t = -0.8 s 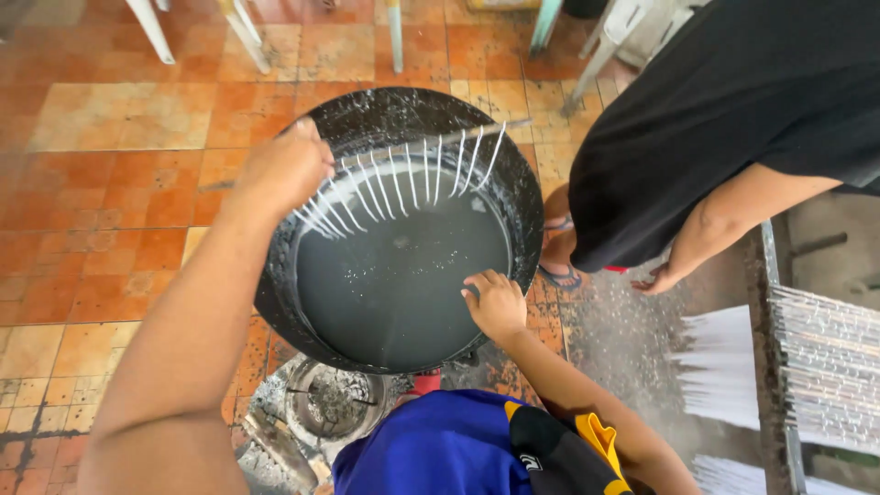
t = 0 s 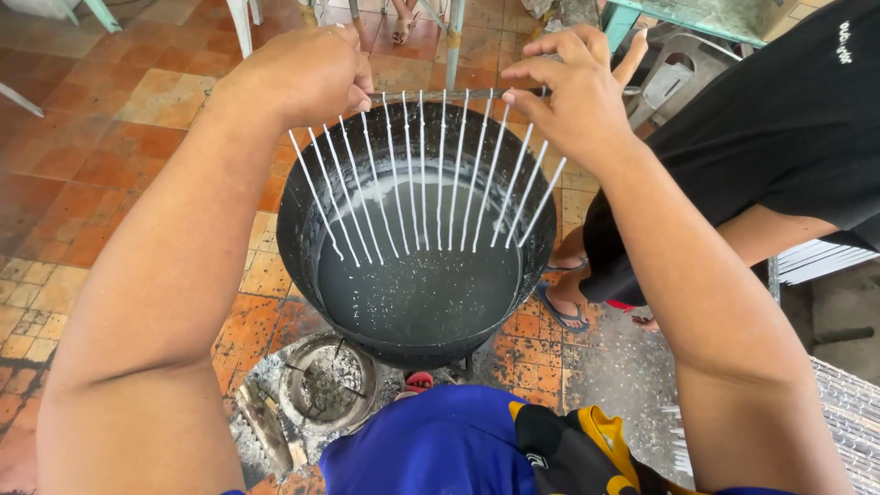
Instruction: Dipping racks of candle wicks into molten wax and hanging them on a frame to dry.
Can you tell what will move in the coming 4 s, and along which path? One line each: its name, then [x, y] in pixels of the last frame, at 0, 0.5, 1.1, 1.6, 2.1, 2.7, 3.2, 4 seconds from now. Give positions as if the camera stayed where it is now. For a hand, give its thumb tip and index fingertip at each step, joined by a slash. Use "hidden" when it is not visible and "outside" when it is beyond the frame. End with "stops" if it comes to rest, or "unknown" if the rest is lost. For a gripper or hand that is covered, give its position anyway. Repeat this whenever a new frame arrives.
thin stick with hanging white candle wicks: [421, 96] [427, 104] [427, 236] [430, 251] [437, 244] [439, 226] [436, 136] [408, 89]
left hand: [357, 102]/[356, 109] [362, 107]/[364, 111] [375, 239]/[375, 241] [394, 253]/[396, 258] [401, 241]/[401, 247] [403, 233]/[403, 234] [374, 140]/[374, 147] [352, 89]/[356, 108]
right hand: [506, 94]/[508, 80] [519, 107]/[521, 102] [548, 262]/[571, 233] [502, 265]/[503, 247] [501, 261]/[503, 244] [502, 263]/[503, 247] [520, 207]/[525, 186] [522, 96]/[526, 81]

